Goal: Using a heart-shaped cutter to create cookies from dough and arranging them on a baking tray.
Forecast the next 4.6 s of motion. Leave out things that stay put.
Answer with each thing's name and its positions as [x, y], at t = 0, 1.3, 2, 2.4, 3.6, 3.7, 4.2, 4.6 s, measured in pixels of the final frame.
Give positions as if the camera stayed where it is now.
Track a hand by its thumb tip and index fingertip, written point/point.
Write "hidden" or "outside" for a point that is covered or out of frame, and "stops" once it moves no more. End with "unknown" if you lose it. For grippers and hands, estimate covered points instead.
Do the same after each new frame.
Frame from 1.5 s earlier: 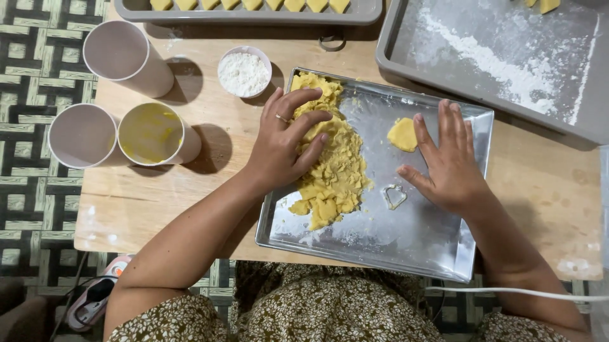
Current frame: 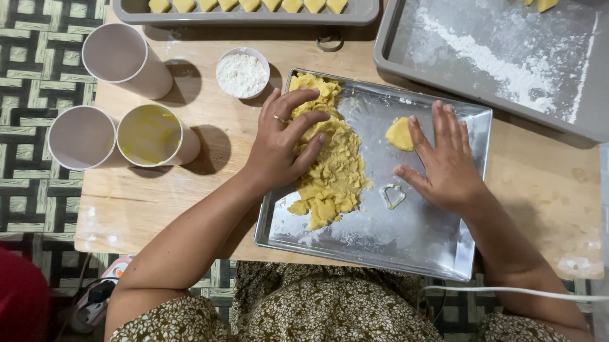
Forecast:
small metal cookie cutter: [393, 196] [393, 196] [393, 196] [401, 186] [406, 131] stops
right hand: [396, 171]/[409, 121] [397, 173]/[410, 123] [392, 211]/[394, 173] [403, 191]/[397, 174] [402, 146]/[402, 111] [402, 145]/[400, 111] [402, 144]/[398, 115] [406, 140]/[404, 109]

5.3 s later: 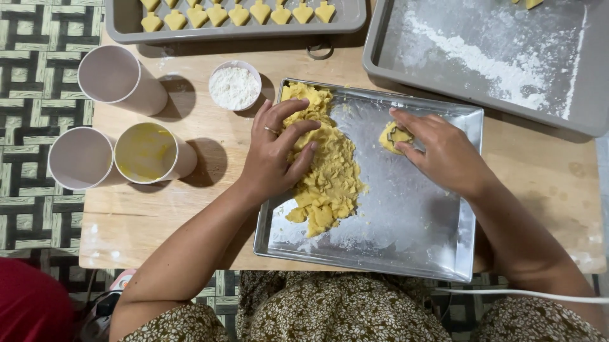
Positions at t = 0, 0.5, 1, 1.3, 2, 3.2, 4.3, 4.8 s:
right hand: [397, 146]/[393, 115] [397, 147]/[388, 117] [399, 148]/[390, 116] [401, 147]/[387, 117] [401, 147]/[386, 118] [396, 157]/[398, 106] [425, 143]/[416, 109] [409, 129]/[399, 114]

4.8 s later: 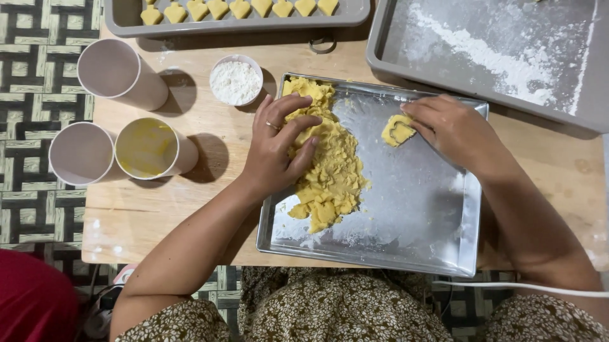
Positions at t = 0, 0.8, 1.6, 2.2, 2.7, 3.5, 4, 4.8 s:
left hand: [315, 137]/[318, 125] [317, 141]/[321, 128] [316, 141]/[321, 127] [316, 139]/[319, 128] [300, 132]/[313, 118] [281, 120]/[286, 92] [284, 121]/[292, 94] [305, 132]/[311, 106]
right hand: [412, 125]/[402, 110] [392, 117]/[371, 115] [397, 134]/[364, 115] [414, 164]/[397, 149] [379, 144]/[363, 124] [353, 161]/[305, 146] [399, 152]/[394, 121] [395, 146]/[389, 125]

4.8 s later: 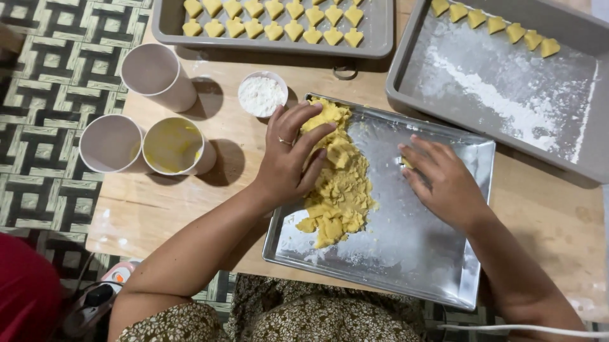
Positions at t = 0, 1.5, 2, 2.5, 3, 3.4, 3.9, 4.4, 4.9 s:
small metal cookie cutter: [405, 163] [402, 169] [398, 177] [416, 186] [412, 171] [410, 173] [408, 187] [408, 191] [408, 192]
flat yellow dough cookie piece: [407, 163] hidden [399, 179] [413, 189] [408, 172] [402, 172] hidden hidden hidden
left hand: [324, 149]/[333, 125] [338, 184]/[349, 152] [339, 177]/[347, 149] [350, 173]/[356, 146] [419, 184]/[426, 145] [415, 193]/[422, 152] [420, 197]/[431, 161] [417, 195]/[431, 167] [415, 190]/[431, 169]
right hand: [405, 173]/[401, 152] [403, 175]/[398, 161] [399, 184]/[394, 171] [423, 189]/[406, 170] [422, 163]/[410, 140] [434, 169]/[415, 141] [417, 180]/[423, 150] [413, 180]/[418, 152] [413, 182]/[413, 152]

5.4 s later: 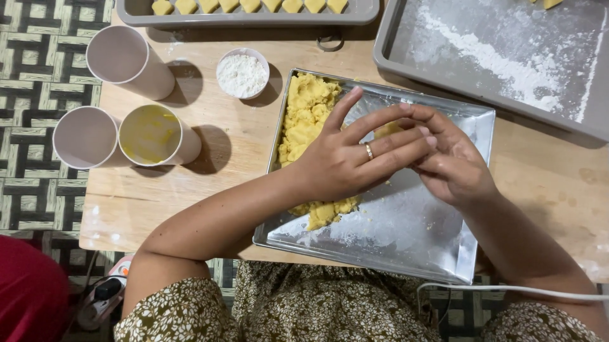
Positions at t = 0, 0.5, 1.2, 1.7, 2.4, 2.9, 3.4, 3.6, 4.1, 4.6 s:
small metal cookie cutter: [376, 162] [350, 159] [304, 142] [305, 142] [361, 147] [404, 142] hidden hidden hidden [378, 146]
flat yellow dough cookie piece: [388, 131] [501, 59] [574, 3] hidden hidden hidden hidden hidden hidden hidden
left hand: [406, 149]/[429, 143] [359, 173]/[358, 137] [318, 147]/[306, 113] [321, 146]/[311, 113] [366, 166]/[370, 121] [378, 183]/[370, 122] [294, 99]/[287, 67] [299, 104]/[293, 72] [302, 109]/[302, 78] [305, 110]/[306, 77]
right hand: [417, 161]/[404, 113] [515, 61]/[511, 39] [583, 2]/outside unknown

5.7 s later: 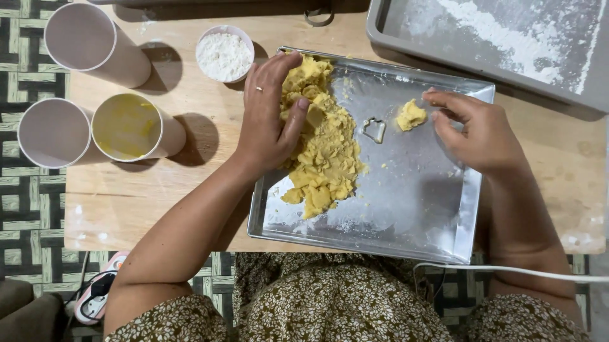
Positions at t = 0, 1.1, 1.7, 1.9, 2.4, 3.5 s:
left hand: [304, 98]/[299, 60] [305, 100]/[297, 60] [304, 98]/[297, 59] [303, 98]/[297, 59] [304, 100]/[296, 60] [294, 96]/[287, 51]
right hand: [432, 120]/[424, 97] [413, 127]/[406, 113] [438, 134]/[420, 120] [445, 138]/[417, 120] [448, 138]/[411, 115] [405, 136]/[403, 101]

